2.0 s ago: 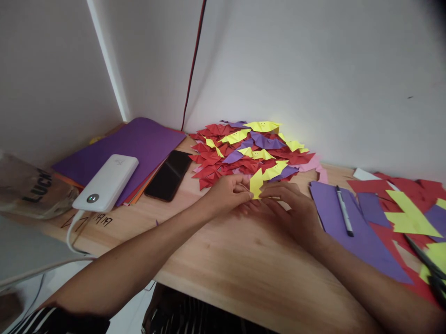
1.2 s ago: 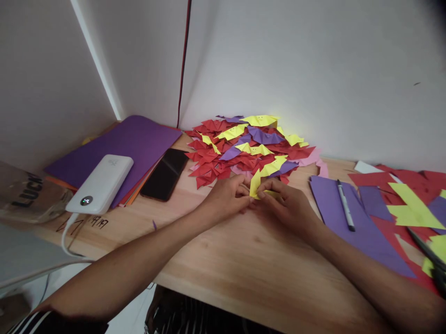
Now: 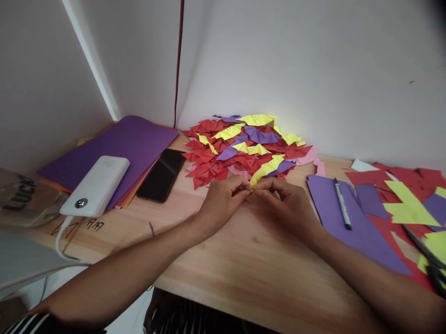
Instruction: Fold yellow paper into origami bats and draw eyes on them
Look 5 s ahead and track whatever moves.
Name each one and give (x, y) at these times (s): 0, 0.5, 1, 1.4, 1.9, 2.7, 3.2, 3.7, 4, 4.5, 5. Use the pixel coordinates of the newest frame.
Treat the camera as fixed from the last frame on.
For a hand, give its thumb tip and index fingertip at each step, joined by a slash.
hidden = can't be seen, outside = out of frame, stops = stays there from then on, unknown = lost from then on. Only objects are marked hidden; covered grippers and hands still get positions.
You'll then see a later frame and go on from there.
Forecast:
left hand: (249, 194)/(253, 196) (250, 193)/(249, 193) (250, 189)/(245, 185) (252, 190)/(245, 183) (251, 191)/(249, 193) stops
right hand: (258, 191)/(256, 193) (258, 189)/(260, 190) (257, 188)/(257, 190) (259, 189)/(261, 195) (257, 193)/(257, 197) (255, 188)/(261, 201) (255, 189)/(261, 201) (256, 190)/(262, 202) (255, 190)/(263, 200) (254, 194)/(256, 199) (252, 194)/(252, 197)

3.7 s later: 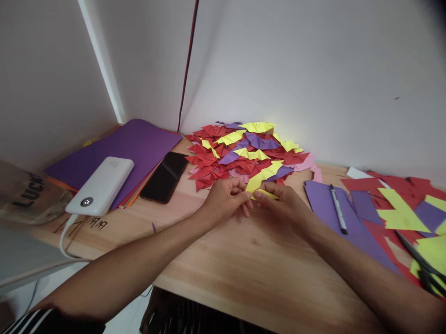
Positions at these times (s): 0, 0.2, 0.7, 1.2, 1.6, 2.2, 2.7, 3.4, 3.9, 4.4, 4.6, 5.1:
small folded yellow paper bat: (254, 188) (254, 189) (256, 189) (256, 188) (257, 192) (255, 193) (247, 196) (252, 196) (251, 203) (250, 193) (253, 188) (254, 187)
left hand: (254, 194)/(249, 197) (254, 195)/(250, 197) (255, 195)/(251, 197) (251, 193)/(251, 195) (251, 196)/(251, 190) (250, 189)/(246, 186) (247, 184)/(245, 181) (253, 186)/(251, 183) (250, 198)/(252, 189) (248, 178)/(248, 177) (260, 195)/(252, 181) (256, 193)/(260, 193)
right hand: (256, 193)/(262, 205) (255, 193)/(263, 203) (254, 197)/(256, 202) (252, 197)/(252, 199) (252, 198)/(247, 197) (252, 201)/(260, 208) (264, 192)/(255, 189) (264, 195)/(259, 192) (261, 198)/(253, 193) (263, 194)/(259, 191) stops

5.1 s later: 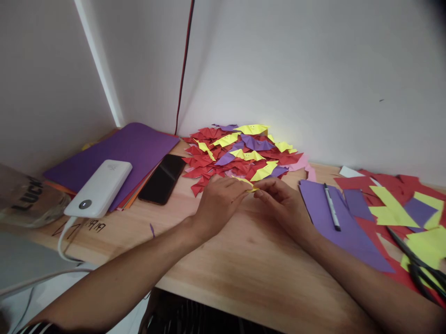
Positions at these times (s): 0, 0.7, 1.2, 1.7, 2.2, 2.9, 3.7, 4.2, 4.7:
left hand: (251, 193)/(255, 193) (252, 192)/(250, 190) (252, 192)/(251, 190) (254, 191)/(252, 192) (250, 192)/(252, 193) (252, 188)/(249, 190) (249, 189)/(244, 183) (252, 195)/(252, 199) (246, 197)/(240, 203)
right hand: (258, 192)/(256, 189) (257, 192)/(257, 191) (258, 192)/(257, 191) (258, 192)/(257, 193) (256, 191)/(257, 195) (257, 190)/(258, 197) (254, 190)/(256, 198) (253, 196)/(257, 204) (251, 201)/(256, 207)

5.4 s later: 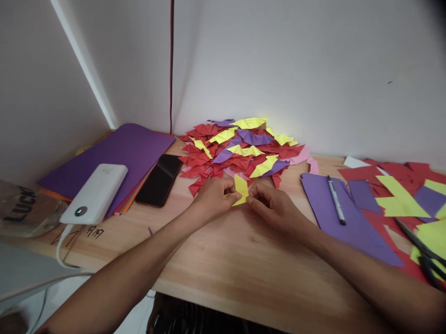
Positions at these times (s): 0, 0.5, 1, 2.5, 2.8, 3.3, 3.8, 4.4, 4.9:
small folded yellow paper bat: (242, 191) (241, 190) (242, 192) (242, 195) (240, 194) (242, 200) stops
left hand: (240, 196)/(232, 201) (243, 196)/(241, 201) (242, 199)/(238, 204) (238, 199)/(231, 205) (236, 198)/(229, 204) (249, 205)/(244, 210) (245, 203)/(242, 208) (245, 201)/(242, 205) (244, 199)/(242, 204)
right hand: (250, 199)/(255, 204) (249, 199)/(252, 208) (252, 202)/(255, 208) (251, 202)/(250, 215) (253, 205)/(255, 216) (247, 204)/(252, 216) (248, 201)/(251, 214) (250, 199)/(255, 214) (251, 203)/(255, 216)

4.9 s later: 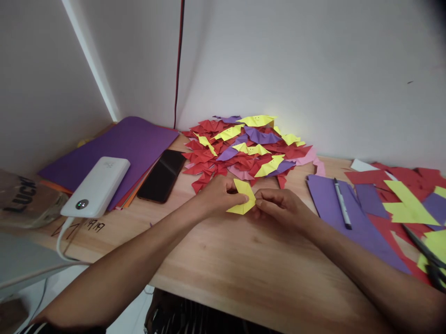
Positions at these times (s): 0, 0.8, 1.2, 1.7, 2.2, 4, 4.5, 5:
small folded yellow paper bat: (245, 198) (244, 205) (244, 208) (244, 206) (244, 201) (253, 185) (255, 191) (252, 187)
left hand: (249, 199)/(246, 203) (251, 198)/(238, 206) (247, 192)/(241, 201) (254, 194)/(244, 199) (252, 203)/(248, 206) (257, 192)/(252, 186) (256, 201)/(255, 195) (251, 193)/(247, 193)

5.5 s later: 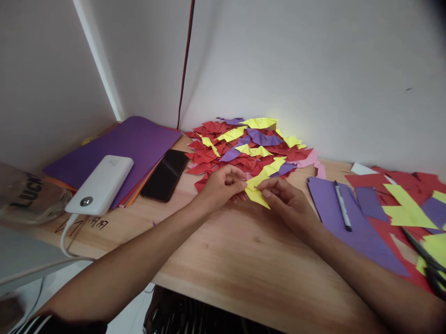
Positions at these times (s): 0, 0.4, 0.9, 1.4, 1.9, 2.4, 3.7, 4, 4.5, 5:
left hand: (251, 183)/(247, 178) (257, 193)/(249, 178) (251, 186)/(246, 178) (253, 186)/(247, 179) (255, 195)/(251, 185) (251, 189)/(247, 181) (255, 198)/(256, 190) (254, 195)/(257, 190) (251, 194)/(257, 190) (248, 193)/(254, 191)
right hand: (263, 192)/(260, 191) (263, 192)/(263, 190) (260, 199)/(258, 192) (260, 197)/(259, 191) (262, 194)/(262, 187) (281, 188)/(281, 176) (266, 195)/(260, 195) stops

